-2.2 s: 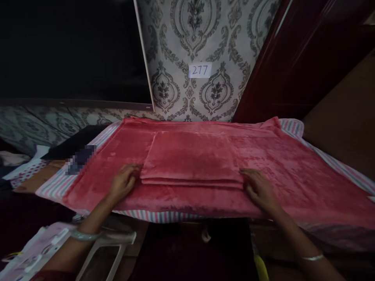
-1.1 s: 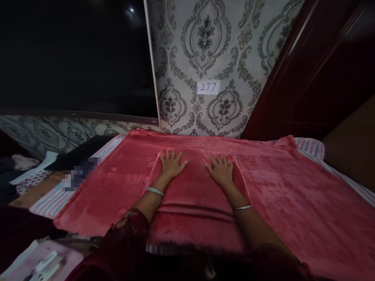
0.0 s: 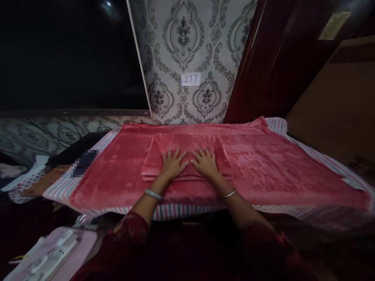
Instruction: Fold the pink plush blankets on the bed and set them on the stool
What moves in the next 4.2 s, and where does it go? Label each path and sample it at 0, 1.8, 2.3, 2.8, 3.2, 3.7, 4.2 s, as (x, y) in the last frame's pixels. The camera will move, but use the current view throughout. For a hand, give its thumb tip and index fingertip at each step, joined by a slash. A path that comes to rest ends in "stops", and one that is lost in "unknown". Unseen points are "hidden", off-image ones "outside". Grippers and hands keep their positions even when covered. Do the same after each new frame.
left hand: (188, 163)/(185, 152) (150, 153)/(152, 153) unknown

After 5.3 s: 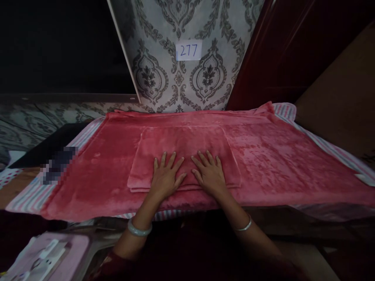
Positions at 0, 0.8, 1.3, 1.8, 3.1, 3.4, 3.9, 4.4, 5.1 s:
left hand: (185, 173)/(183, 158) (158, 178)/(157, 167) (141, 183)/(146, 166) (138, 191)/(145, 175) (183, 145)/(182, 137) (184, 139)/(178, 130) (184, 139)/(178, 131) (166, 134)/(159, 130) (177, 168)/(173, 152)
right hand: (193, 169)/(191, 157) (216, 178)/(214, 165) (233, 182)/(224, 162) (236, 186)/(231, 169) (194, 137)/(192, 129) (188, 137)/(191, 130) (187, 137)/(190, 130) (205, 132)/(207, 129) (200, 165)/(200, 152)

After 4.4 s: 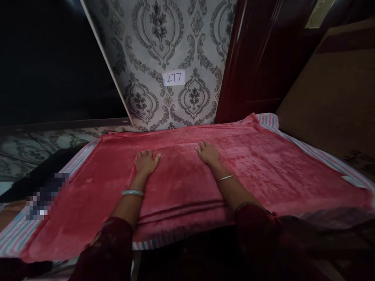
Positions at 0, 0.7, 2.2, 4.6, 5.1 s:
folded pink plush blanket: (177, 179) (177, 179) (177, 179) (179, 171) (177, 171)
left hand: (158, 154)/(152, 150) (170, 189)/(166, 172) (133, 217)/(131, 198) (143, 169)/(136, 159) (153, 160)/(146, 150)
right hand: (196, 147)/(199, 144) (193, 183)/(192, 169) (228, 201)/(221, 179) (212, 162)/(212, 156) (200, 155)/(202, 143)

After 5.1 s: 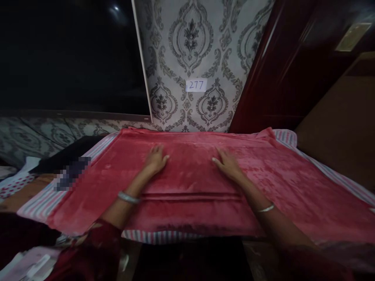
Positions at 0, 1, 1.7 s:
left hand: (167, 156)/(162, 146) (180, 153)/(173, 145) (185, 177)/(184, 166)
right hand: (213, 158)/(216, 147) (201, 158)/(204, 150) (204, 174)/(201, 165)

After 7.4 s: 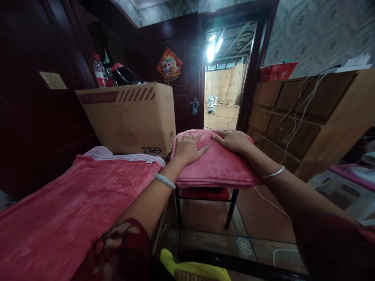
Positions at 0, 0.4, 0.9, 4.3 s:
left hand: (209, 147)/(202, 135) (205, 147)/(200, 134) (192, 164)/(193, 150) unknown
right hand: (212, 136)/(213, 132) (211, 135)/(213, 131) (199, 150)/(195, 138) (96, 268)/(86, 261)

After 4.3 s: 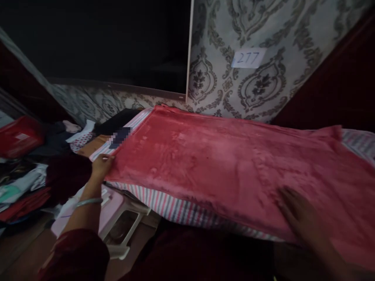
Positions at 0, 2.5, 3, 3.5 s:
unfolded pink plush blanket: (223, 164) (224, 161) (224, 161) (227, 158)
left hand: (114, 157)/(112, 158) (184, 141)/(182, 134) (215, 145)/(213, 138) (217, 144)/(214, 138)
right hand: (281, 205)/(276, 191) (272, 180)/(269, 170) (350, 196)/(342, 184) outside

